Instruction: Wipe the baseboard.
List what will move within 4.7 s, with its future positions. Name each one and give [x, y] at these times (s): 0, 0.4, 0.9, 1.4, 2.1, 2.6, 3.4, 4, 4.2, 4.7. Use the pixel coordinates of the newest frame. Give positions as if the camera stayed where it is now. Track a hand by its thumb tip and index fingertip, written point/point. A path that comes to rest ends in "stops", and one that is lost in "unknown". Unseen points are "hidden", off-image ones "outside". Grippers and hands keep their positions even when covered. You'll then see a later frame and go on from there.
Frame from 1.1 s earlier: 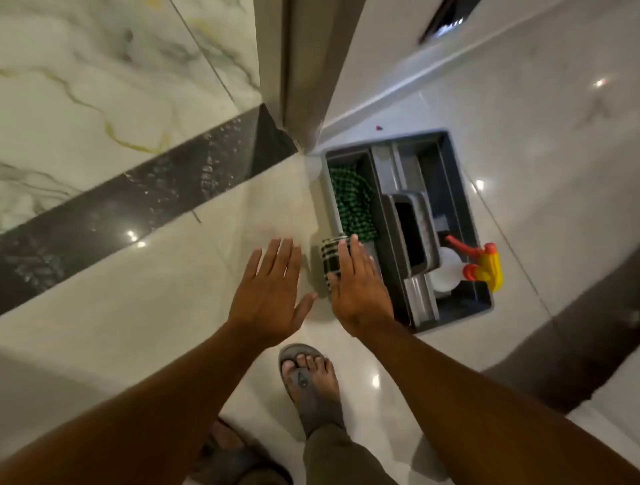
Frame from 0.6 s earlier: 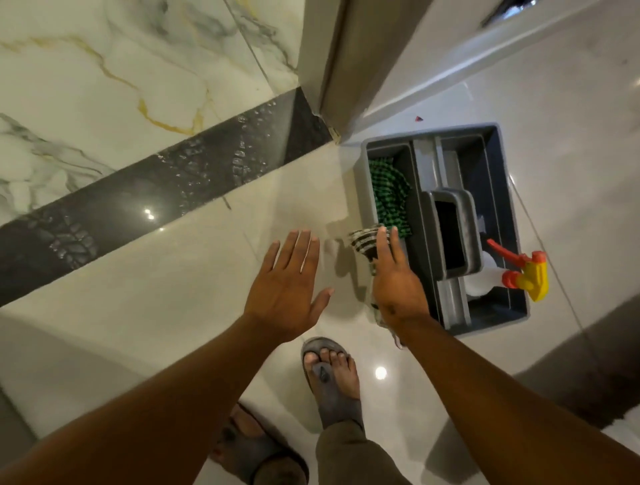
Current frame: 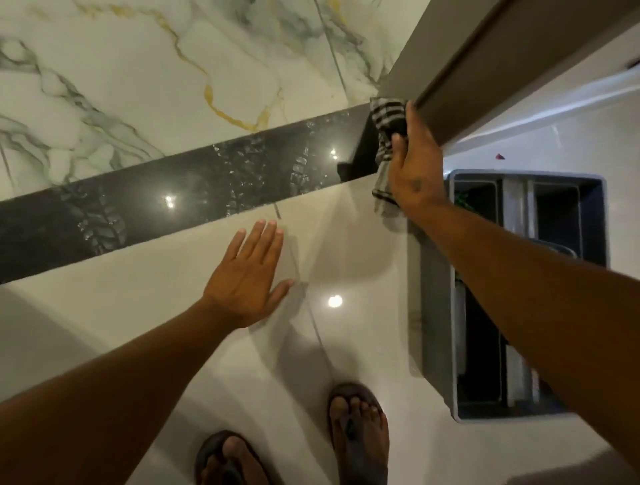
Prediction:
black and white checked rag: [389, 150] [334, 143] [319, 135] [314, 142] [269, 193] [189, 204] [257, 161] [42, 221] [70, 247] outside
left hand: [294, 278]/[279, 228] [281, 287]/[270, 238] [281, 287]/[269, 240] [280, 286]/[268, 239] [205, 298]/[168, 261] [190, 309]/[155, 270] [190, 310]/[157, 270] [117, 318]/[54, 310] [118, 324]/[47, 314] [125, 326]/[46, 315]
right hand: [397, 131]/[413, 104] [308, 137]/[335, 106] [293, 132]/[318, 102] [290, 144]/[311, 110] [256, 210]/[254, 172] [179, 228]/[167, 190] [248, 167]/[254, 134] [7, 242]/[24, 196] [54, 268]/[41, 232] outside

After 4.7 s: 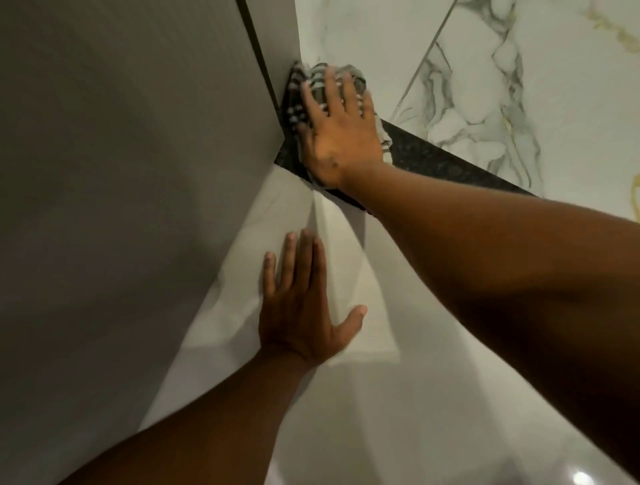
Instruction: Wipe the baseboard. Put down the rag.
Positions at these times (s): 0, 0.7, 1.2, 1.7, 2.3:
black and white checked rag: [328, 112] [360, 178] [497, 235] outside outside
left hand: [356, 309]/[311, 238] [360, 308]/[312, 238] [378, 310]/[335, 247] [635, 445]/[628, 355] outside
right hand: [301, 122]/[308, 84] [345, 200]/[333, 162] [469, 251]/[485, 210] outside outside

